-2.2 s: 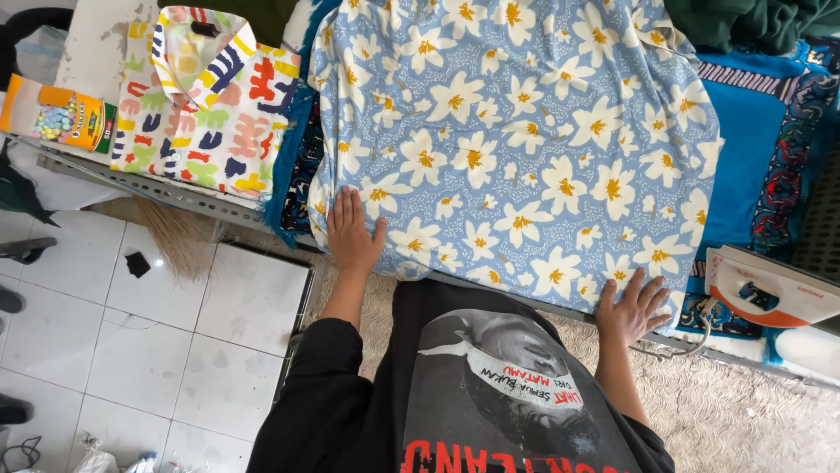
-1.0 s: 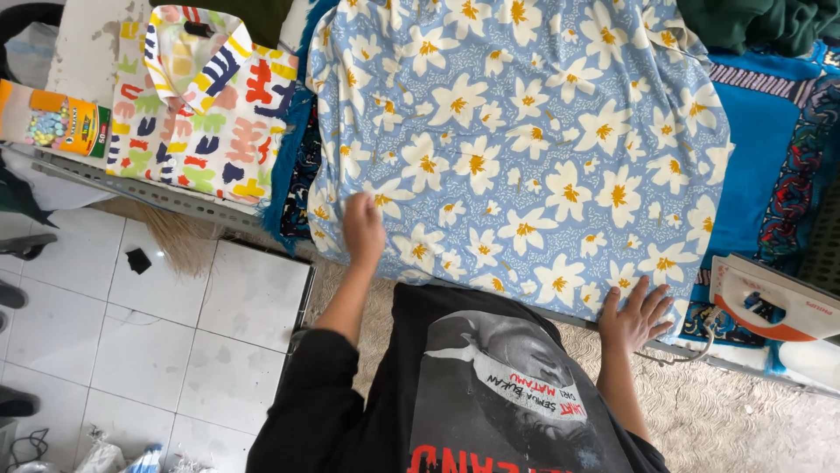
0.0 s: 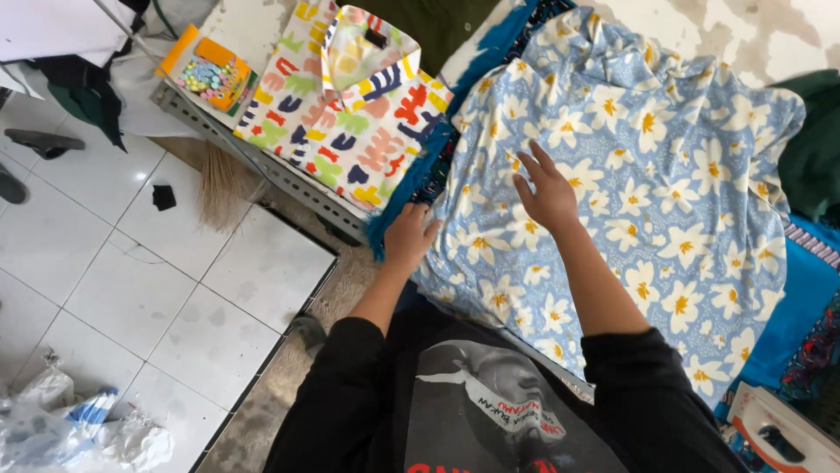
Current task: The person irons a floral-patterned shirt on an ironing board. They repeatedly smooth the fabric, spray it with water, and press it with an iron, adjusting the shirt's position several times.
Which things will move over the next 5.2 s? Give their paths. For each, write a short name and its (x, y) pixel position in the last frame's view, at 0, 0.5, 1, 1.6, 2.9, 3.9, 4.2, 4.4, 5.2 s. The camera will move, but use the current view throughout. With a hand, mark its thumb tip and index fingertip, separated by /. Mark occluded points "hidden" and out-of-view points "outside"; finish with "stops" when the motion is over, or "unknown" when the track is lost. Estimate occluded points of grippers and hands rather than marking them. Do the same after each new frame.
left hand: (438, 218)/(427, 205) (422, 216)/(419, 217) (413, 216)/(408, 218) (473, 196)/(475, 163) (527, 188)/(533, 164) (529, 242)/(524, 211) (497, 262)/(491, 234) (473, 257)/(463, 232) (407, 226)/(402, 230)
right hand: (516, 179)/(520, 155) (466, 123)/(470, 110) (460, 108)/(466, 95) (518, 196)/(530, 171) (679, 287)/(703, 273) (662, 364)/(685, 358) (664, 396)/(685, 395) (666, 400)/(688, 395) (670, 438)/(686, 434)

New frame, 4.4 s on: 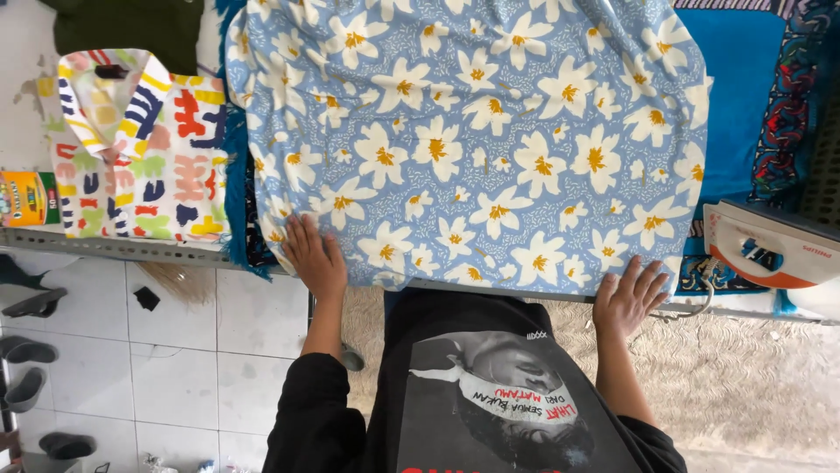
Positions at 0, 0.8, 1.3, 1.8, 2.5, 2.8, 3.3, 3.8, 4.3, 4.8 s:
white spray bottle: hidden hidden outside outside (631, 367) (618, 363) (643, 350) (615, 352) (576, 330) (506, 306)
left hand: (331, 233)/(306, 214) (261, 234)/(262, 240) (255, 234)/(263, 243) (265, 235)/(266, 241) (384, 250)/(371, 229) (475, 285)/(484, 253) (461, 284)/(484, 256) (457, 285)/(482, 255) (444, 288)/(435, 252) (363, 287)/(341, 264)
right hand: (611, 273)/(638, 255) (635, 309)/(649, 298) (743, 334)/(789, 345) outside (653, 355)/(675, 342) (605, 347)/(609, 338) (642, 329)/(646, 320) (607, 330)/(609, 324) (558, 318)/(557, 313) (484, 299)/(486, 292)

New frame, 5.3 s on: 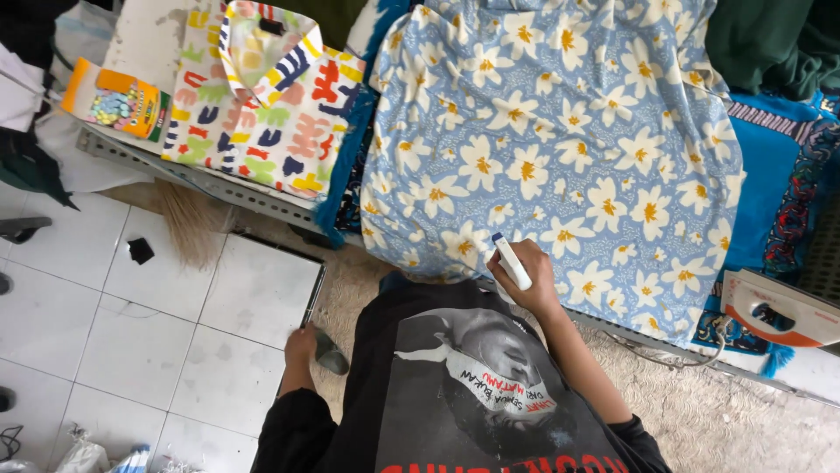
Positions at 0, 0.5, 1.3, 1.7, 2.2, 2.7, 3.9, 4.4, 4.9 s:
white spray bottle: (511, 267) (442, 262) (521, 354) (562, 364) (635, 376) (658, 379) (806, 394) (829, 372) (836, 372)
left hand: (314, 314)/(309, 323) (315, 293)/(309, 295) (338, 259)/(330, 259) (373, 264)/(361, 261) (510, 286)/(519, 269) (547, 300)/(572, 291) (508, 275)/(539, 263) stops
right hand: (489, 265)/(491, 258) (423, 263)/(428, 250) (515, 341)/(526, 338) (554, 350)/(567, 349) (630, 360)/(639, 359) (643, 364)/(650, 360) (824, 391)/outside outside (737, 306)/(798, 334)

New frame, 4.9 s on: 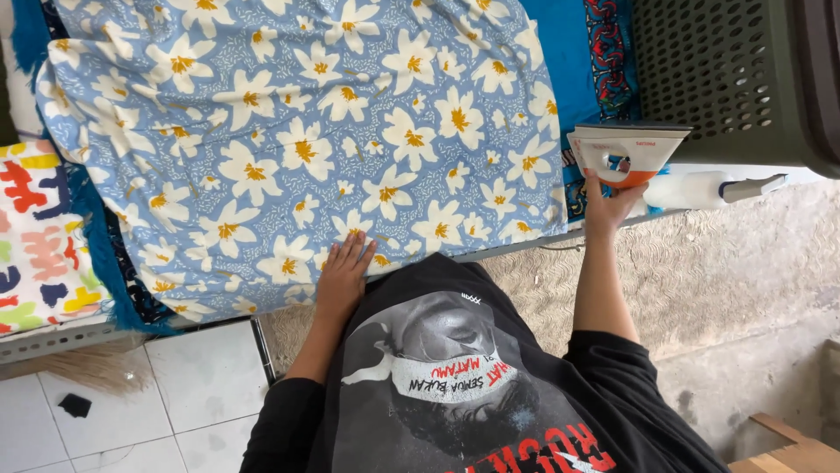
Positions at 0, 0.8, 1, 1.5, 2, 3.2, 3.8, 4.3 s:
white and orange iron: (625, 155) (434, 207) (426, 159) (428, 176) (426, 152) (437, 100) (449, 223) (430, 90)
left hand: (361, 267)/(378, 241) (379, 225)/(363, 193) stops
right hand: (590, 169)/(653, 167) (441, 215)/(446, 186) (430, 163)/(441, 137) (447, 191)/(448, 170) (448, 160)/(447, 141) (453, 108)/(455, 87) (467, 228)/(466, 219) (442, 96)/(450, 79)

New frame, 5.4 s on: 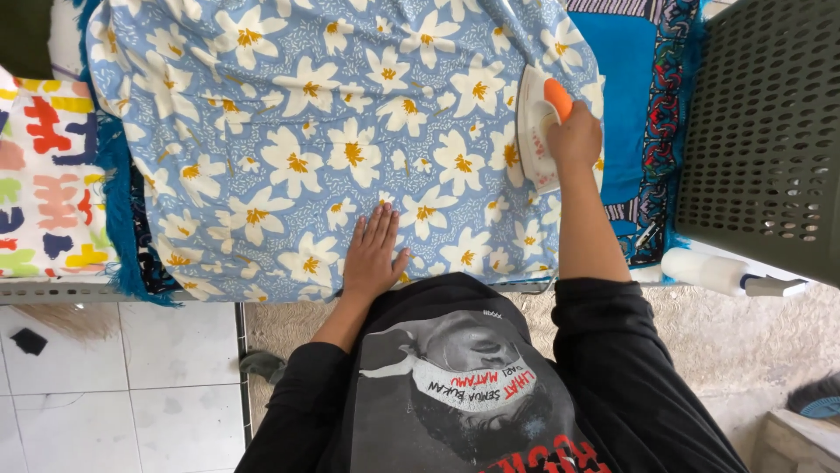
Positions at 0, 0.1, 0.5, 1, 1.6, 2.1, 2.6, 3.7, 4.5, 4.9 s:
white and orange iron: (545, 124) (548, 123) (530, 252) (561, 179) (568, 208) (578, 223) (582, 222) (611, 128) (623, 127) (579, 252)
left hand: (409, 248)/(398, 212) (409, 248)/(398, 213) (410, 247)/(399, 211) (410, 247)/(399, 211) (410, 248)/(400, 210) (409, 246)/(399, 209) (445, 211)/(432, 193) (618, 44)/(633, 28) (542, 125)/(545, 87) (499, 199)/(510, 168)
right hand: (552, 128)/(565, 115) (555, 127)/(570, 111) (539, 267)/(550, 258) (569, 189)/(583, 185) (574, 219)/(587, 210) (582, 234)/(595, 230) (585, 234)/(596, 229) (607, 126)/(611, 139) (621, 130)/(627, 132) (578, 269)/(585, 256)

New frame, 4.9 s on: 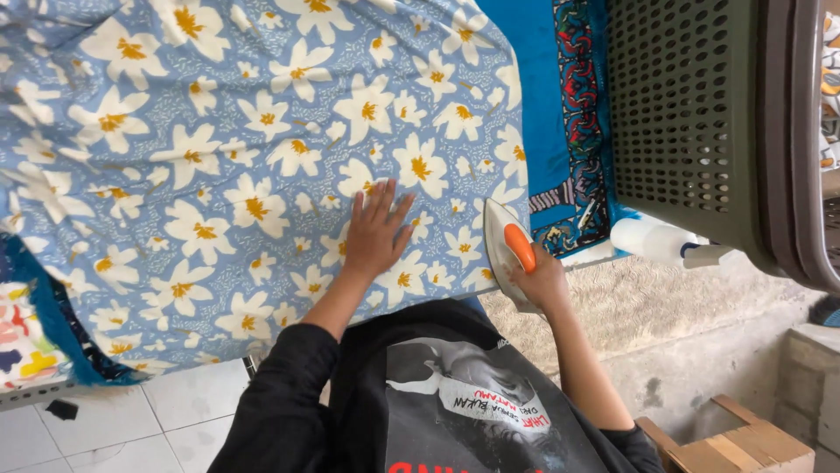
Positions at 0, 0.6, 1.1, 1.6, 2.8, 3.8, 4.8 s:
white and orange iron: (512, 252) (460, 180) (360, 212) (471, 173) (250, 212) (142, 287) (286, 256)
left hand: (411, 223)/(413, 191) (337, 303)/(320, 272) (336, 303)/(309, 273) (293, 299)/(264, 267) (123, 219)/(101, 184) (82, 221)/(76, 184) (130, 330)/(109, 302)
right hand: (512, 272)/(521, 254) (462, 179)/(468, 171) (368, 220)/(377, 196) (480, 169)/(483, 159) (247, 220)/(269, 202) (146, 295)/(154, 283) (298, 265)/(297, 253)

